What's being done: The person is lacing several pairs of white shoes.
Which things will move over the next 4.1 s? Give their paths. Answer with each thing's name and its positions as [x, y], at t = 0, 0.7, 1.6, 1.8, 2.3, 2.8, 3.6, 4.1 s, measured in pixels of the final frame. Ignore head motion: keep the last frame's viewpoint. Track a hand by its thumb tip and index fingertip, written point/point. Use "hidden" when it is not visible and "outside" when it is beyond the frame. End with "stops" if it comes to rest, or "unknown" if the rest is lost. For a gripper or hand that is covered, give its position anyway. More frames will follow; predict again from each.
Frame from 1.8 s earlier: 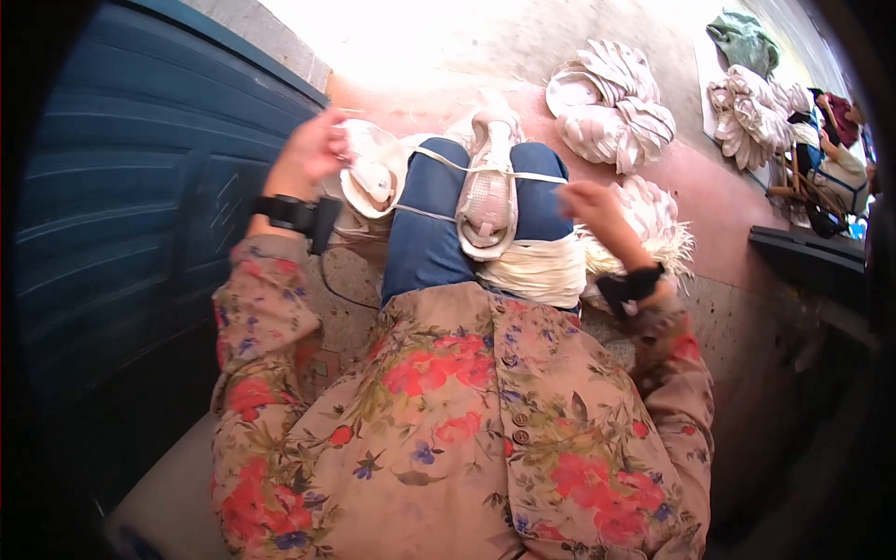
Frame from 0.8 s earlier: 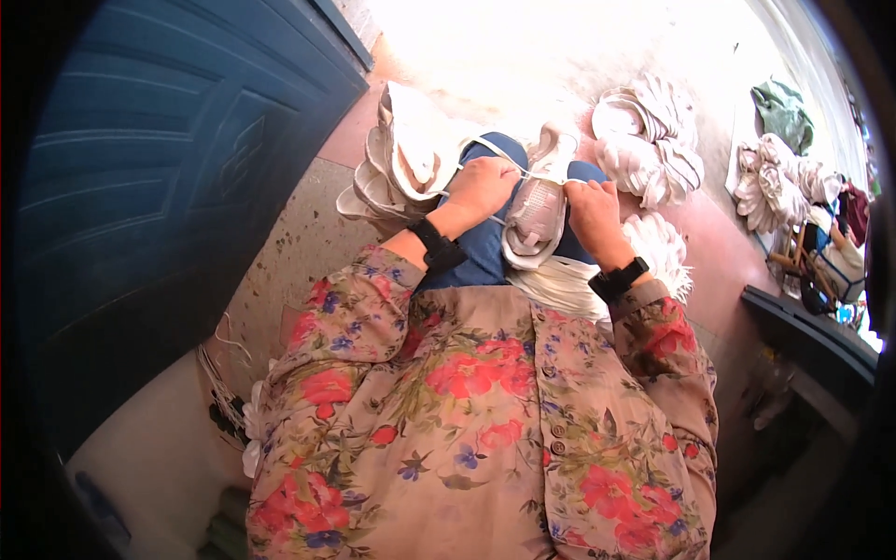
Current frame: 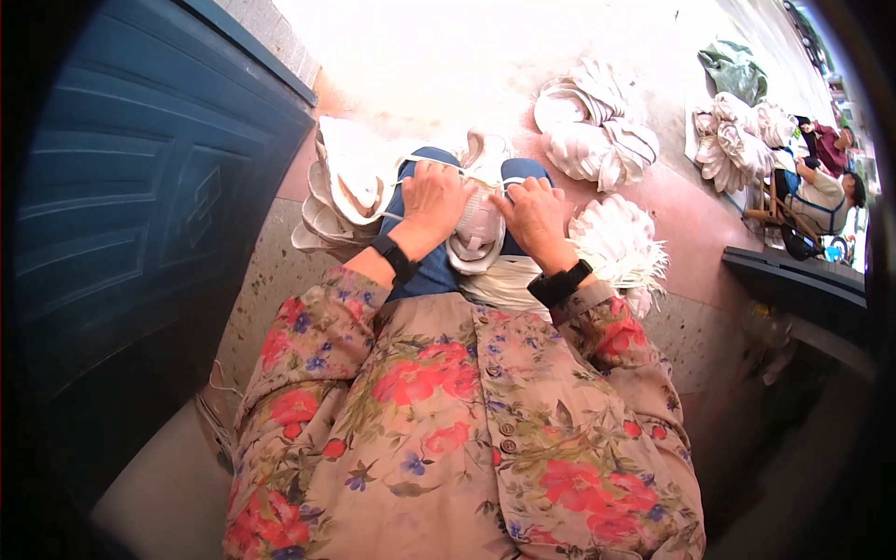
white shoe: [480, 206] [477, 210] [469, 199] [470, 201] [471, 200] [471, 208] [472, 203] [465, 216]
white shoelace: [483, 182] [502, 183] [557, 191] [502, 177] [479, 176] [496, 196] [486, 185] [460, 175]
left hand: [470, 188]/[455, 185] [483, 185]/[480, 178] [477, 166]/[471, 161] [455, 194]/[440, 176] [454, 192]/[453, 179] [478, 177]/[481, 173] [457, 153]/[453, 147] [453, 186]/[453, 178]
right hand: [501, 200]/[514, 201] [498, 198]/[498, 195] [861, 235]/[860, 224] [594, 153]/[593, 170] [480, 198]/[479, 189] [505, 208]/[509, 216] [515, 250]/[523, 254] [464, 187]/[470, 190]

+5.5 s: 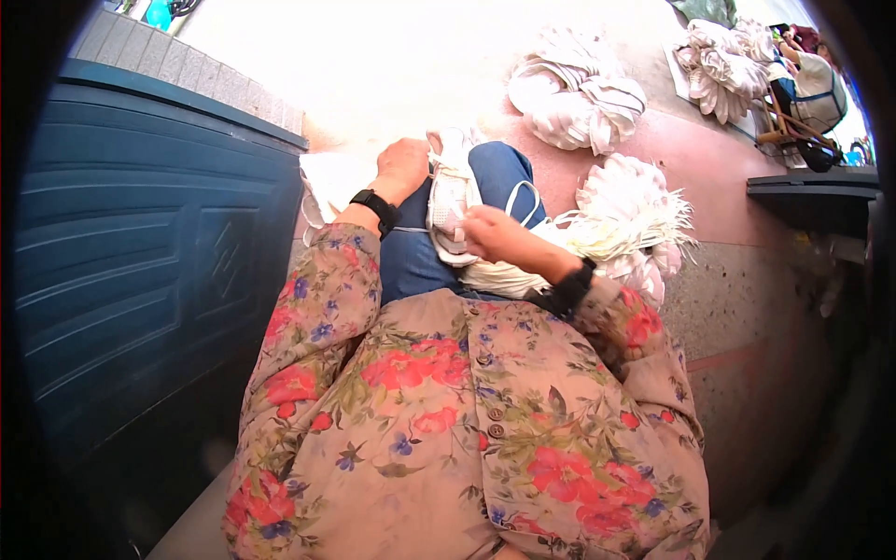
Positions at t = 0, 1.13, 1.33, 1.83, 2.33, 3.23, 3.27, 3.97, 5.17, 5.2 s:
white shoelace: [459, 172] [482, 148] [465, 169] [459, 180] [455, 181] [456, 178] [456, 178] [475, 179] [487, 184] [487, 185]
left hand: [422, 158]/[424, 157] [420, 122]/[430, 136] [206, 141]/[201, 156] [384, 156]/[393, 168] [419, 191]/[422, 197] [439, 195]/[426, 193] [440, 196]/[427, 194] [459, 181]/[455, 175] [432, 193]/[432, 190] [431, 193]/[431, 190]

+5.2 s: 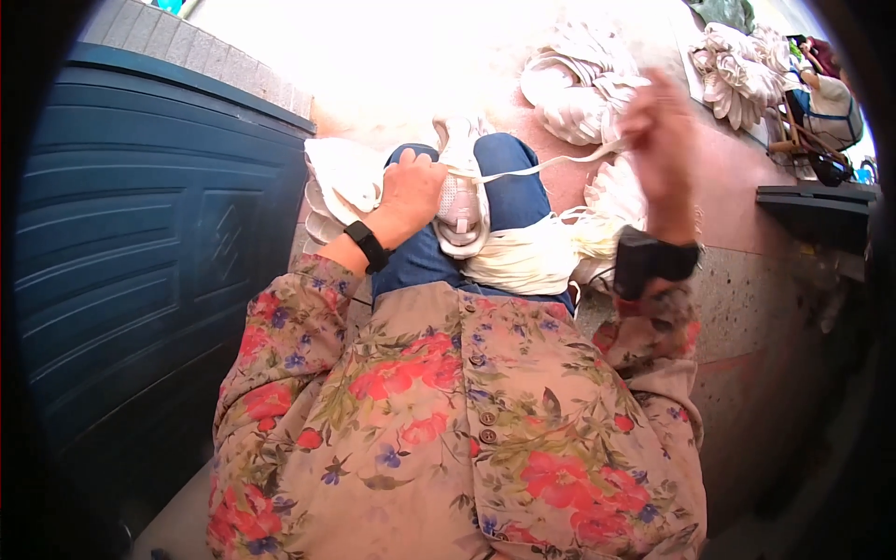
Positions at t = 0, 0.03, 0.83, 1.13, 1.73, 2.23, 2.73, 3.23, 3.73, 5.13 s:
white shoelace: [490, 176] [490, 177] [461, 173] [460, 173] [457, 170] [465, 173] [465, 175] [467, 174] [461, 169] [470, 175]
left hand: [434, 183]/[435, 180] [434, 184]/[434, 181] [452, 162]/[450, 154] [451, 177]/[449, 180] [452, 178]/[452, 187] [456, 178]/[457, 186] [455, 174]/[463, 182] [447, 166]/[445, 165] [448, 177]/[447, 180] [471, 172]/[469, 176]
right hand: [661, 89]/[637, 70] [617, 100]/[597, 83] [476, 191]/[484, 194] [472, 183]/[472, 189] [477, 189]/[478, 188] [477, 184]/[480, 192] [475, 185]/[477, 184] [480, 180]/[483, 165] [477, 163]/[473, 166] [472, 147]/[473, 142]

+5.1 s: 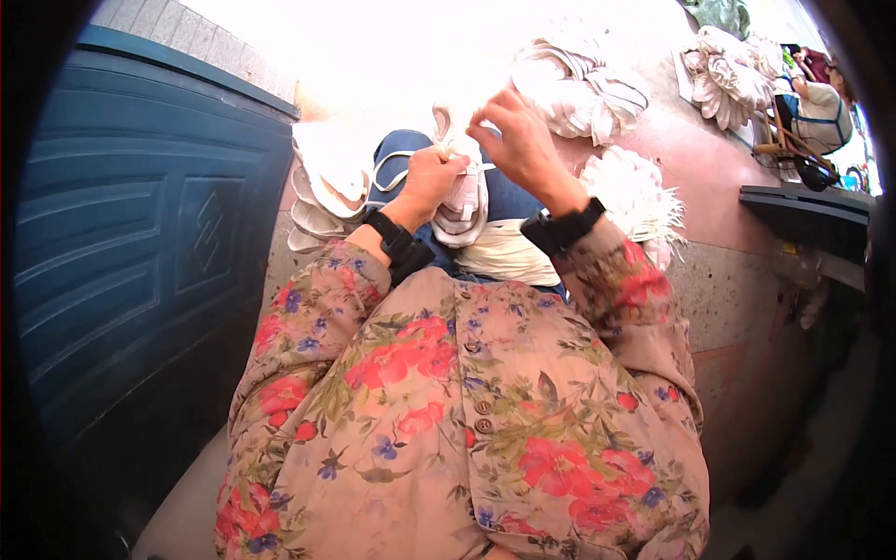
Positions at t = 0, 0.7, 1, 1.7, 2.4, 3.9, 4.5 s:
left hand: [467, 159]/[465, 163] [413, 139]/[411, 134] [228, 159]/[227, 152] [439, 152]/[436, 148] [430, 158]/[431, 154] [439, 173]/[439, 174] [432, 165]/[429, 156]
right hand: [473, 134]/[473, 129] [539, 200]/[538, 197] [630, 277]/[632, 271] [482, 180]/[486, 175] [477, 189]/[479, 175] [504, 174]/[501, 171] [484, 176]/[488, 178]

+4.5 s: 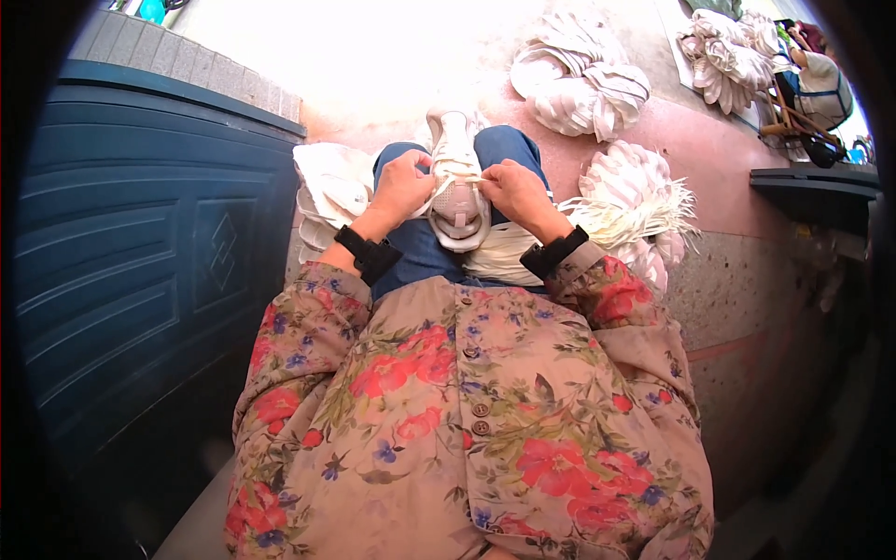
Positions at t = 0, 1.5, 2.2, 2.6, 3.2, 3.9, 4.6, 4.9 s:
white shoelace: [456, 175] [461, 174] [481, 183] [458, 174] [460, 174] [461, 175] [478, 181] [465, 181]
left hand: [433, 175]/[429, 166] [445, 157]/[439, 160] [446, 176]/[446, 167] [424, 177]/[424, 170] [430, 165]/[430, 158] [436, 157]/[428, 156] [442, 170]/[445, 162] [415, 179]/[415, 171]
right hand: [485, 182]/[489, 184] [483, 184]/[489, 190] [552, 201]/[553, 197] [489, 180]/[491, 177] [486, 185]/[490, 189] [482, 173]/[493, 190] [530, 200]/[530, 197] [556, 193]/[553, 184]

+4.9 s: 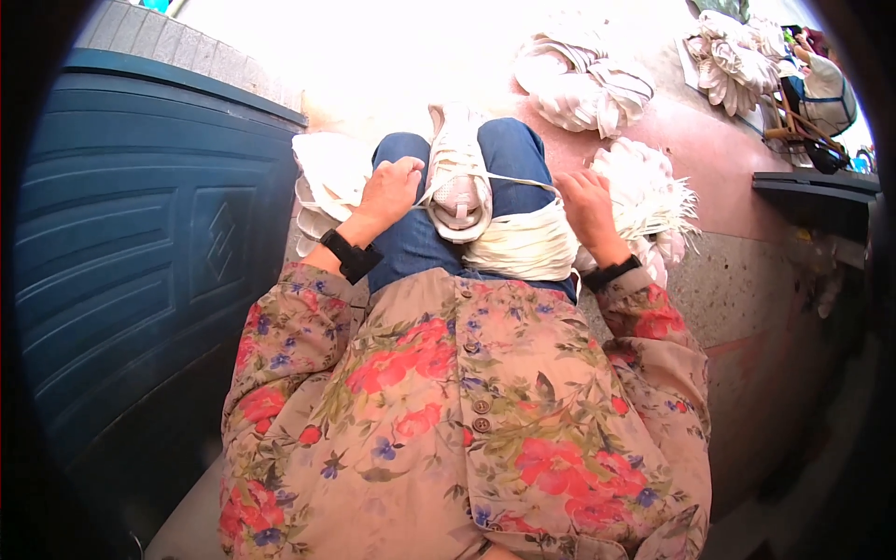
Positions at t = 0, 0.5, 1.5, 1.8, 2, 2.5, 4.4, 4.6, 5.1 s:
white shoelace: [466, 172] [457, 172] [459, 169] [459, 165] [454, 165] [449, 170] [449, 164] [467, 169] [461, 158]
left hand: [416, 170]/[416, 162] [390, 182]/[386, 175] [309, 91]/[331, 102] [421, 169]/[425, 176] [426, 177]/[428, 185] [418, 181]/[422, 185] [424, 186]/[427, 184] [433, 164]/[430, 153] [417, 167]/[416, 169]
right hand: [557, 187]/[555, 178] [534, 187]/[534, 185] [498, 195]/[494, 195] [494, 175]/[493, 175] [490, 180]/[492, 179] [488, 177]/[487, 177] [486, 193]/[487, 190] [484, 192]/[484, 186] [490, 175]/[486, 168]

